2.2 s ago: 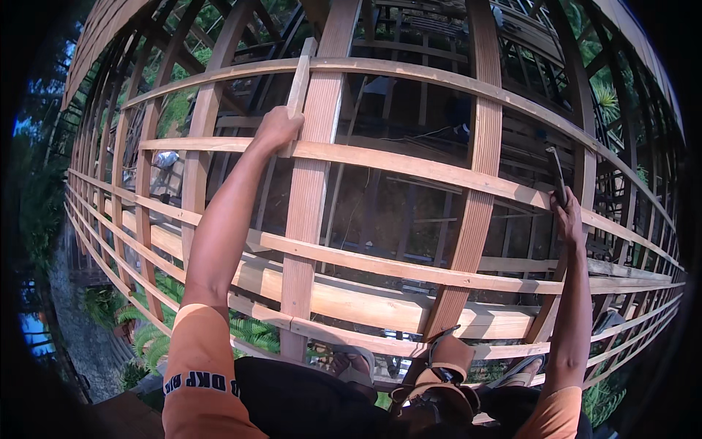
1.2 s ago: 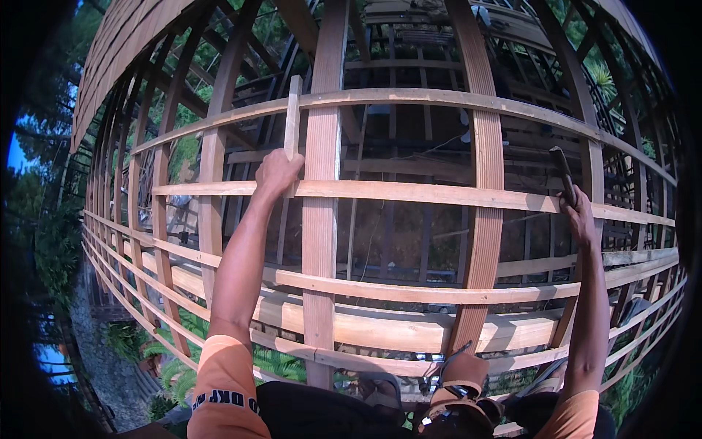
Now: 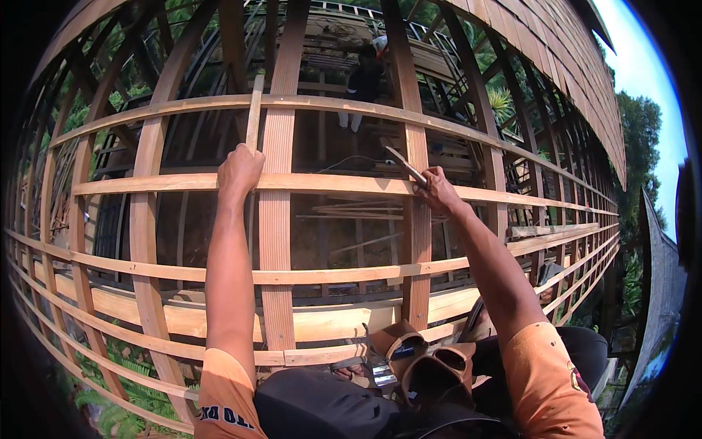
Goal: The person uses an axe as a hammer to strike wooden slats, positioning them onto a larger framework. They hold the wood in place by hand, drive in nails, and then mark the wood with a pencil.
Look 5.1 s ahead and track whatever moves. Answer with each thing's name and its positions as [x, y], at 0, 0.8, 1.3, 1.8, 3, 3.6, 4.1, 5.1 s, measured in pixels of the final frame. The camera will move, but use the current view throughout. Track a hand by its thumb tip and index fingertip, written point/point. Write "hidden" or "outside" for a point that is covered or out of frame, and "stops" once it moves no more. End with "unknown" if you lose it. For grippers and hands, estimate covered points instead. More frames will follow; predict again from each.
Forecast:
axe with wooden handle: [405, 164] [392, 177] [374, 187] [377, 190] [386, 170] [392, 174] [385, 181] [378, 179]
notched wooden spacer stick: [254, 119] [258, 120] [241, 131] [258, 129] stops
left hand: [258, 155]/[248, 159] [258, 154]/[244, 156] [239, 170]/[217, 151] [333, 298]/[325, 299] [392, 377]/[392, 378] [376, 369]/[378, 370] [361, 336]/[362, 340] [222, 198]/[216, 194]
right hand: [416, 189]/[421, 182] [417, 194]/[420, 183] [405, 199]/[404, 191] [410, 202]/[408, 191] [404, 190]/[410, 179] [404, 193]/[413, 184] [400, 201]/[408, 188] [400, 202]/[405, 186]

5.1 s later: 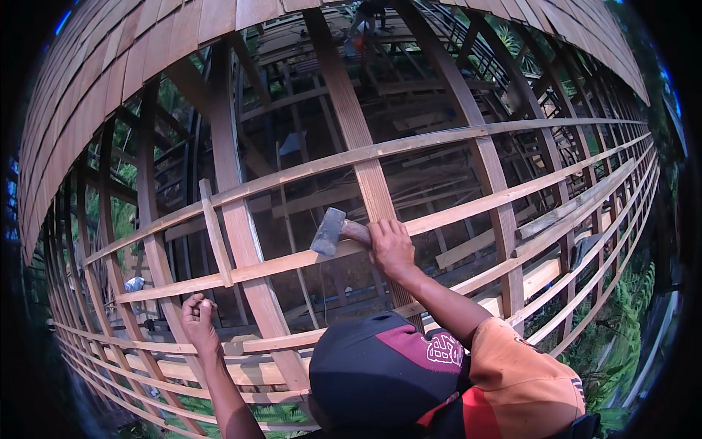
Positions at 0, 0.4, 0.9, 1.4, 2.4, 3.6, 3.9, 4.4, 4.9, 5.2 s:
axe with wooden handle: [342, 230] [356, 212] [266, 252] [243, 259] [320, 208] [318, 228] [317, 222] [328, 208] [242, 256] [220, 258]
notched wooden spacer stick: [216, 234] [216, 234] [216, 234] [216, 234] [213, 217] [216, 226] [214, 228] [219, 226] [221, 214] [215, 216]
small metal nail: hidden [231, 280] [243, 267] [246, 268] [239, 274] stops
left hand: [208, 301]/[204, 299] [239, 274]/[238, 273] [250, 263]/[247, 261] [253, 265]/[250, 263] [222, 220]/[217, 229] [222, 247]/[225, 260] [221, 250]/[222, 258] [228, 248]/[231, 262] [233, 239]/[237, 255] [229, 244]/[233, 257]
right hand: [373, 245]/[371, 229] [376, 238]/[374, 218] [299, 283]/[287, 260] [282, 276]/[257, 253] [325, 248]/[325, 225] [321, 258]/[325, 232] [320, 254]/[323, 226] [326, 248]/[330, 226] [273, 277]/[253, 253] [252, 280]/[233, 255]

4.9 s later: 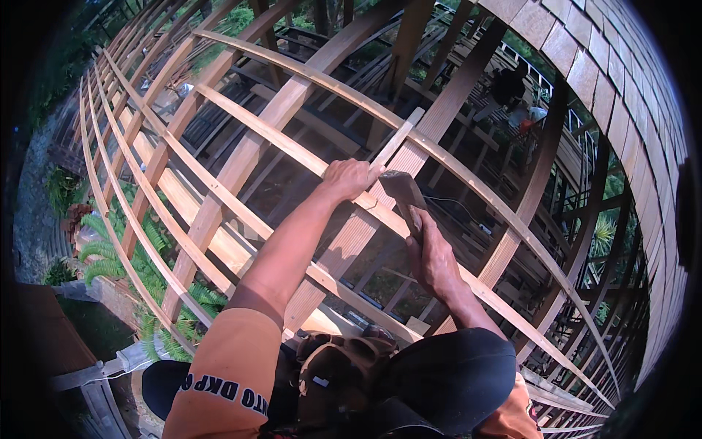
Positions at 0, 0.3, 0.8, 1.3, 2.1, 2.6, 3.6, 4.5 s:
axe with wooden handle: [406, 200] [402, 185] [485, 166] [516, 153] [403, 207] [407, 205] [401, 211] [600, 219]
right hand: [411, 241]/[419, 208] [409, 230]/[417, 197] [446, 210]/[464, 179] [458, 205]/[484, 165] [411, 250]/[417, 230] [416, 248]/[421, 232] [405, 247]/[413, 233] [537, 221]/[560, 173]

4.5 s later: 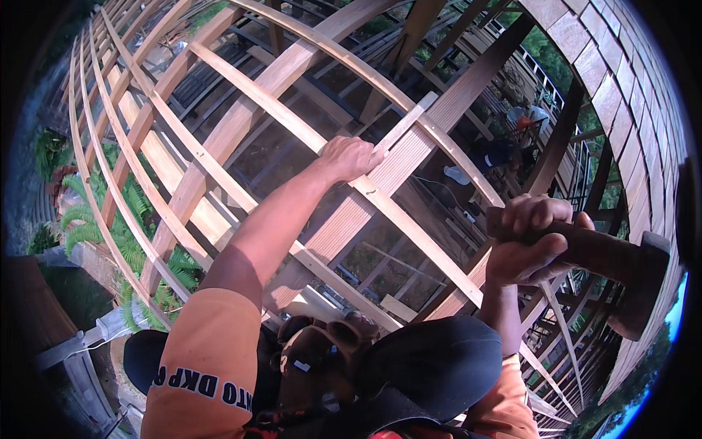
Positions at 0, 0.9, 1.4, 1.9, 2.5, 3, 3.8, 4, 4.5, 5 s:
axe with wooden handle: [614, 263] [598, 144] [477, 159] [405, 220] [379, 237] [359, 232] [363, 234] [370, 233] hidden [441, 149]
notched wooden spacer stick: [401, 127] [400, 126] [400, 126] [394, 125] [322, 30] [34, 221] [21, 243] [20, 227] [54, 204] [88, 174]
left hand: [386, 156]/[360, 162] [385, 152]/[362, 159] [385, 151]/[362, 157] [379, 150]/[357, 154] [321, 65]/[325, 104] [86, 318]/[123, 304] [93, 310]/[106, 299] [92, 297]/[107, 284] [140, 320]/[142, 315] [132, 267]/[140, 275]
right hand: [557, 251]/[585, 204] [538, 206]/[540, 164] [445, 225]/[452, 211] [388, 270]/[394, 267] [371, 286]/[377, 273] [355, 285]/[359, 271] [357, 285]/[363, 270] [363, 280]/[371, 266] [665, 220]/[671, 162] [416, 221]/[425, 198]

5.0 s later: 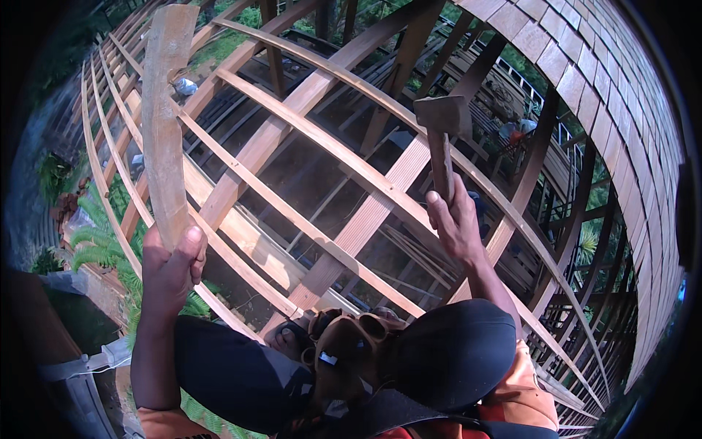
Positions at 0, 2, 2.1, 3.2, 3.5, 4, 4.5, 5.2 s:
axe with wooden handle: [441, 137] [441, 256] [442, 252] hidden hidden hidden hidden [489, 252]
notched wooden spacer stick: [165, 137] [190, 140] [180, 136] hidden hidden [131, 80] [223, 84] [295, 77]
left hand: [194, 223]/[195, 239] [202, 178]/[199, 186] [194, 182]/[190, 196] unknown
right hand: [430, 192]/[434, 179] [424, 268]/[428, 261] [426, 272]/[429, 269] [444, 237]/[446, 231] [447, 239]/[449, 230] [455, 235]/[461, 232] [464, 248]/[470, 243] [466, 263]/[479, 260]

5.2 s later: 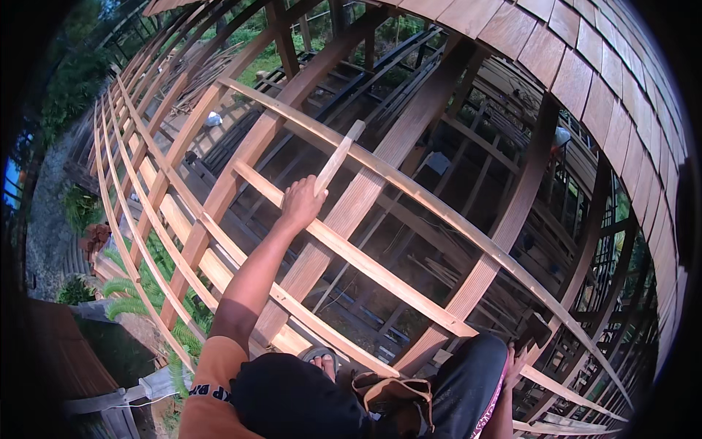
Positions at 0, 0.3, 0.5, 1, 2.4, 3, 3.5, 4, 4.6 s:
axe with wooden handle: [531, 335] [520, 366] [533, 344] [535, 342] [519, 319] [514, 325] [523, 327] [413, 263] [341, 235]
small metal nail: hidden hidden hidden hidden hidden hidden [335, 250] [328, 233] [327, 234]
left hand: [324, 193]/[314, 186] [319, 200]/[308, 191] [323, 202]/[311, 192] [362, 265]/[362, 253] [339, 374]/[348, 371] [304, 282]/[308, 281] [336, 255]/[335, 253] [331, 228]/[332, 227] [336, 233]/[334, 232]
right hand: [509, 348]/[521, 341] [510, 347]/[519, 343] [514, 352]/[523, 347] [512, 354]/[518, 353] [502, 335]/[511, 328] [498, 342]/[506, 341] [508, 343]/[510, 342] [406, 305]/[414, 281] [355, 271]/[357, 245]

